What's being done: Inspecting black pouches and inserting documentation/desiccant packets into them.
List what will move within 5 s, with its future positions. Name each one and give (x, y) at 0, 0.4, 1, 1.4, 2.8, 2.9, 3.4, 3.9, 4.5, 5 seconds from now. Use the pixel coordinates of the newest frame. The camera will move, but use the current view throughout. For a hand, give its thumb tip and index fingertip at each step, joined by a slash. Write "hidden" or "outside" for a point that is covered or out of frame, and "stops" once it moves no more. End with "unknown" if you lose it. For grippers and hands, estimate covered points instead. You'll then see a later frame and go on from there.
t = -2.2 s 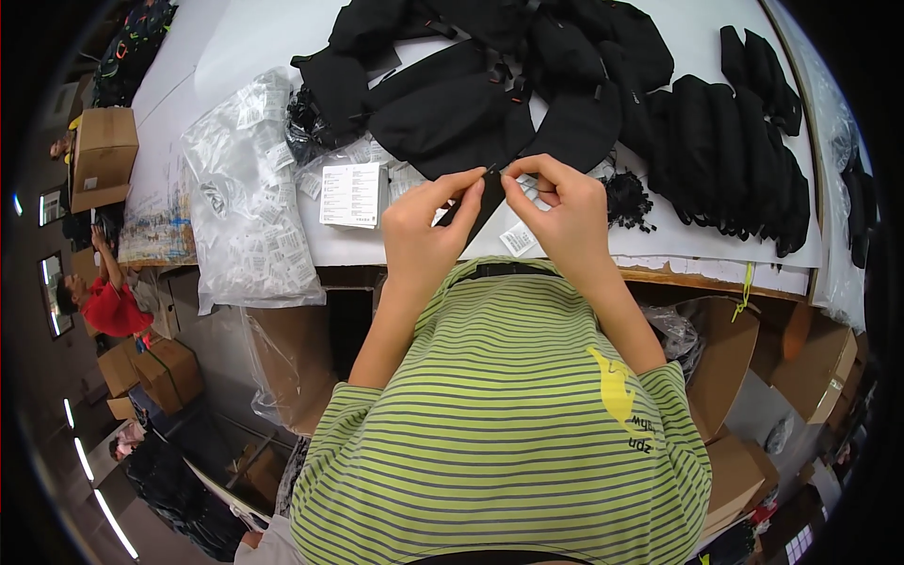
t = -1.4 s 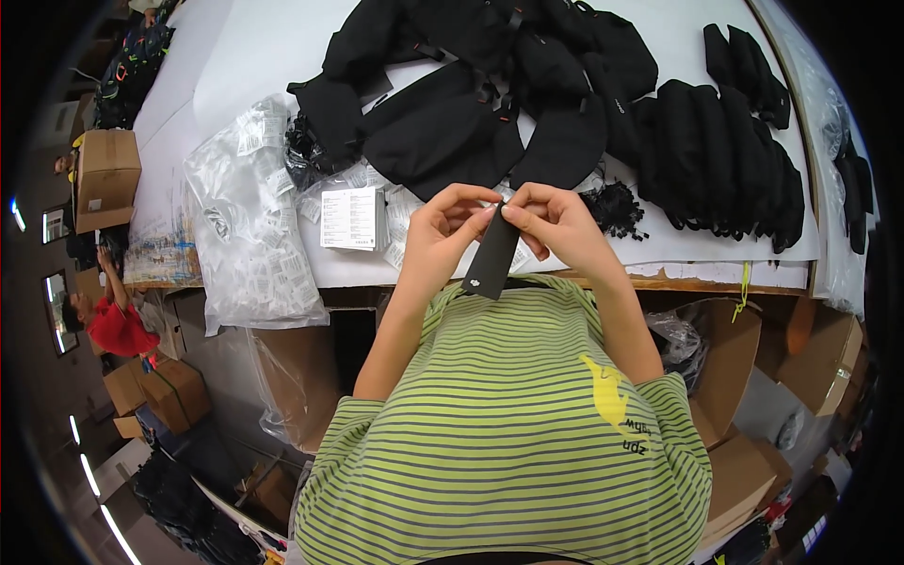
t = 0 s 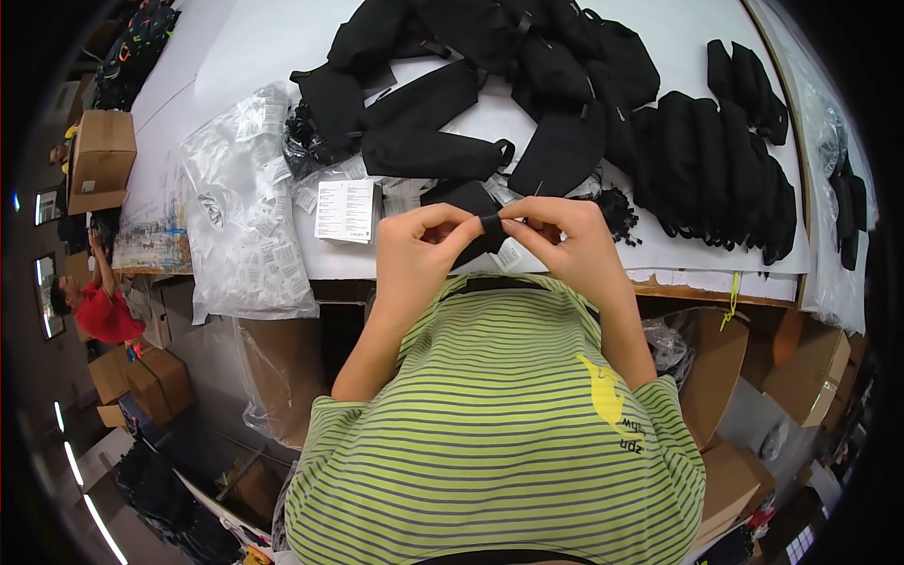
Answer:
black zippered pouch: (463, 212) (458, 206) (467, 218) (467, 233) (499, 233) (500, 230) (519, 234) (535, 223) (538, 272) (578, 302)
folded black and white hang tag with cord: (490, 240) (498, 237) (516, 231) (518, 255) (571, 212) (577, 208) (598, 220) (607, 219) hidden hidden
left hand: (480, 226)/(470, 225) (470, 221)/(468, 214) (487, 231)/(483, 224) (502, 245)/(496, 241) (471, 239)/(470, 215) (472, 245)/(467, 224) (495, 245)/(490, 230) (505, 239)/(496, 223) (526, 281)/(532, 264) (551, 306)/(557, 293)
right hand: (508, 228)/(511, 219) (498, 233)/(500, 223) (547, 218)/(544, 208) (529, 218)/(523, 207) (617, 219)/(620, 207) (627, 230)/(629, 220) (662, 239)/(666, 229) (673, 232)/(678, 223) (551, 268)/(545, 253) (582, 297)/(584, 285)

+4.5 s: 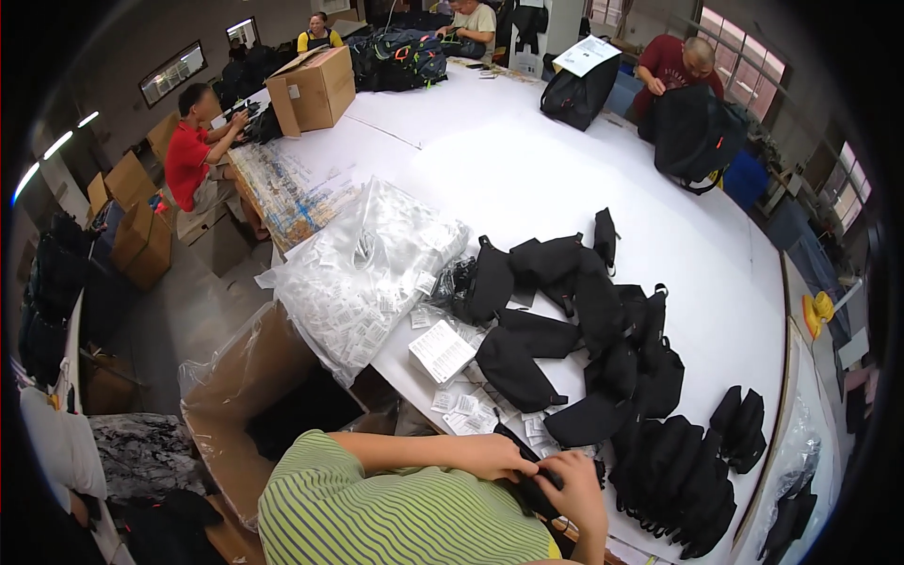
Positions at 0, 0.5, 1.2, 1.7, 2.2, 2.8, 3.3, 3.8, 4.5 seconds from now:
black zippered pouch: (530, 477) (543, 509) (504, 539) (497, 564) (459, 528) (460, 517) (460, 517) (464, 482) (449, 506)
folded black and white hang tag with cord: hidden hidden hidden hidden hidden hidden (507, 563) (551, 535) (560, 475)
left hand: (513, 481)/(524, 473) (519, 505)/(530, 498) (501, 539)/(509, 531) (488, 548)/(501, 545) (440, 538)/(458, 537) (443, 533)/(450, 532) (431, 506)/(445, 499) (440, 482)/(438, 474) (440, 513)/(435, 509)
right hand: (541, 480)/(543, 468) (544, 509)/(550, 504) (519, 538)/(523, 534) (506, 553)/(510, 548) (467, 557)/(473, 556) (470, 553)/(476, 552) outside/(495, 532) (563, 546)/(561, 521) (577, 473)/(558, 473)

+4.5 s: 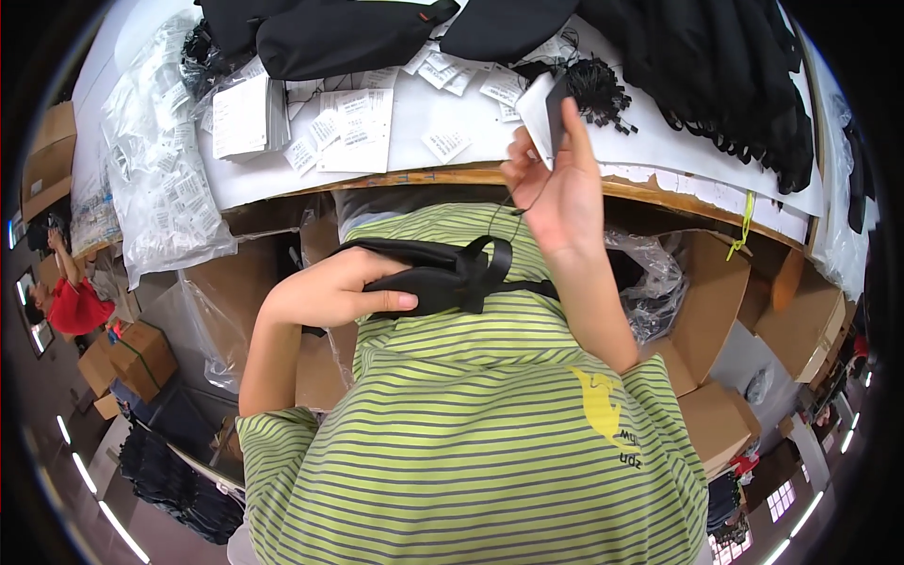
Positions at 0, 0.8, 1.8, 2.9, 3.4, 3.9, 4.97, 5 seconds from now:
black zippered pouch: (424, 277) (410, 267) (406, 253) (329, 157) (440, 201) (372, 182) (496, 247) (512, 240)
left hand: (414, 303)/(415, 290) (395, 299)/(388, 268) (351, 153)/(336, 126) (376, 145)/(368, 110) (453, 176)/(449, 133) (384, 128)/(399, 111) (412, 228)/(428, 171) (416, 240)/(438, 184)
right hand: (571, 100)/(539, 116) (564, 95)/(547, 134) (465, 271)/(487, 241) (447, 154)/(468, 157) (496, 79)/(482, 55) (458, 185)/(468, 174) (547, 217)/(528, 178) (553, 226)/(533, 189)

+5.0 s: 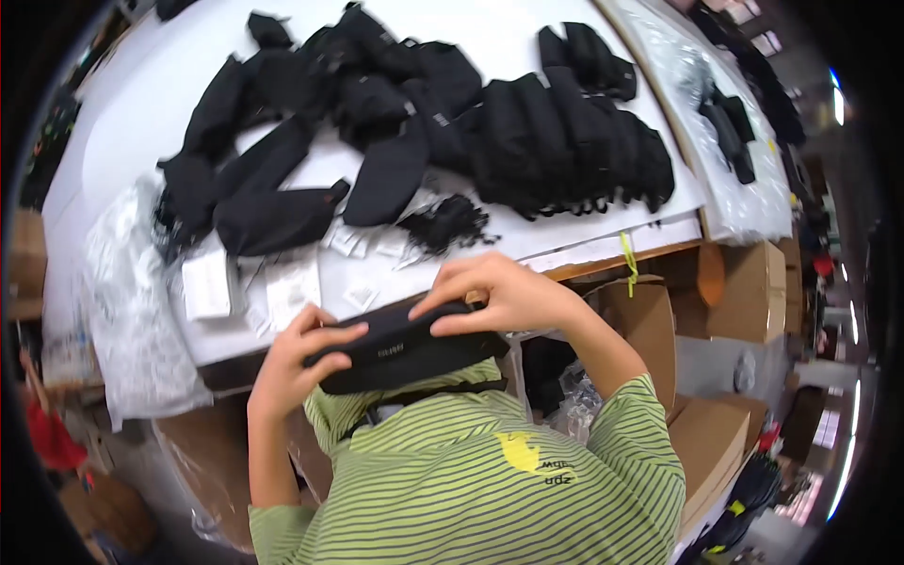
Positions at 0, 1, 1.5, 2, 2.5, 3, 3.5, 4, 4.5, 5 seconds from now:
black zippered pouch: (403, 346) (513, 139) stops
folding black and white hang tag with barcode: (292, 282) (292, 282) (292, 282) (292, 282) (309, 272) (309, 275) (266, 289) (289, 288) (355, 308) (321, 321)
thin black tag cord: hidden hidden hidden (438, 215) (427, 189) (443, 180) (427, 227) (374, 267) (379, 265) (384, 264)
left hand: (353, 367)/(360, 325) (281, 311)/(269, 293) (302, 309)/(274, 288) (309, 295)/(267, 273) (310, 283)/(274, 268) (310, 275)/(276, 274) (258, 278)/(242, 256) (297, 300)/(277, 286) (372, 304)/(359, 297) (362, 312)/(325, 295)
right hand: (441, 333)/(421, 312) (536, 187)/(533, 175) (431, 261)/(437, 257) (431, 218)/(439, 206) (441, 185)/(448, 181) (457, 156)/(441, 180) (436, 210)/(429, 234) (377, 259)/(366, 275) (366, 249)/(360, 272) (385, 249)/(380, 270)

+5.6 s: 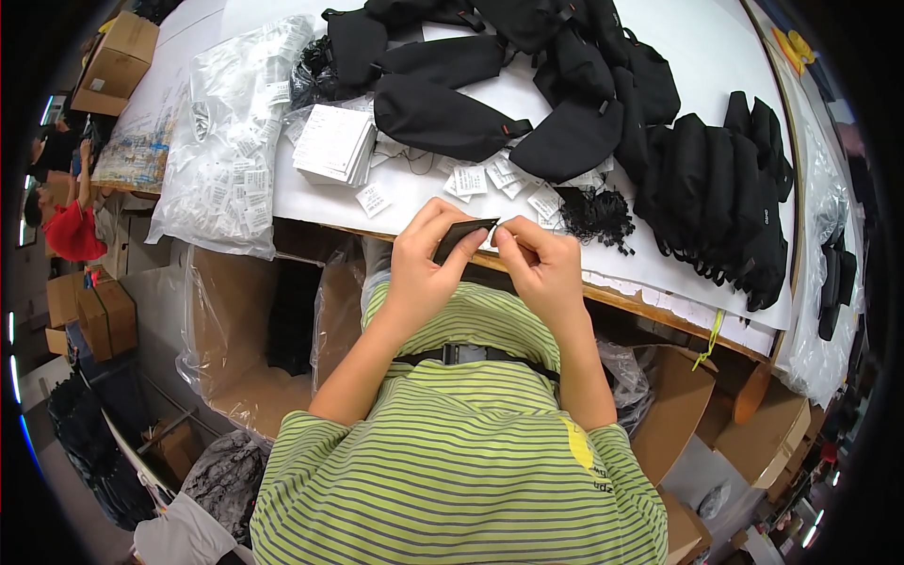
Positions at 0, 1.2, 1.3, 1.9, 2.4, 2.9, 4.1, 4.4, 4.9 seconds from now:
black zippered pouch: (441, 117) (441, 117) (441, 117) (448, 164) (431, 193) (438, 186) (437, 186) (439, 185) (467, 182)
folding black and white hang tag with barcode: (466, 237) (497, 246) (498, 229) (529, 215) (479, 235) (472, 251) (488, 264) (500, 253) (533, 185)
thin black tag cord: (496, 229) (503, 224) (511, 221) hidden hidden (470, 235) (495, 237) (504, 242) (567, 239)
left hand: (480, 239)/(473, 228) (496, 221)/(493, 222) (509, 196)/(505, 194) (494, 219)/(505, 202) (440, 267)/(434, 249) (444, 239)/(441, 233) (488, 251)/(482, 244) (500, 246)/(496, 229) (457, 188)/(488, 173)
right hand: (499, 233)/(501, 241) (512, 236)/(513, 239) (517, 230)/(519, 233) (531, 225)/(529, 226) (462, 264)/(465, 253) (479, 249)/(480, 239) (502, 240)/(509, 228) (509, 241)/(518, 226) (574, 232)/(586, 217)

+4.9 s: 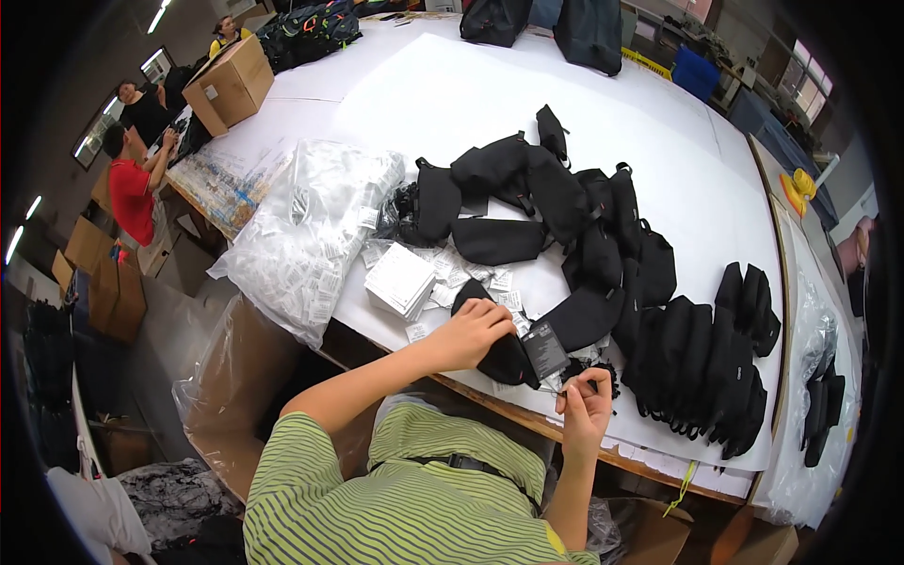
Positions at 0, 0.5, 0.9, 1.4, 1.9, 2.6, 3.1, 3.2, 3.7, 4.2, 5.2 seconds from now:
black zippered pouch: (494, 339) (486, 334) (511, 348) (495, 349) (496, 391) (504, 437) (503, 420) (505, 421) (498, 432) (484, 419) (488, 305)
folding black and white hang tag with barcode: (544, 350) (561, 371) (568, 380) (558, 402) (649, 390) (593, 392) (533, 402) hidden hidden hidden hidden
left hand: (485, 343)/(511, 336) (474, 332)/(472, 320) (492, 350)/(488, 338) (472, 352)/(467, 338) (467, 401)/(463, 387) (483, 451)/(482, 432) (492, 434)/(502, 416) (497, 439)/(509, 424) (505, 431)/(512, 413) (510, 307)/(509, 289) (494, 317)/(495, 300)
right hand: (567, 388)/(578, 378) (584, 391)/(588, 391) (562, 396)/(590, 365) (552, 394)/(556, 384) (655, 392)/(651, 390) (607, 385)/(588, 386) (539, 410)/(555, 422) (520, 426)/(529, 423) (511, 455)/(525, 449) (511, 452)/(526, 443) (524, 368)/(537, 351)

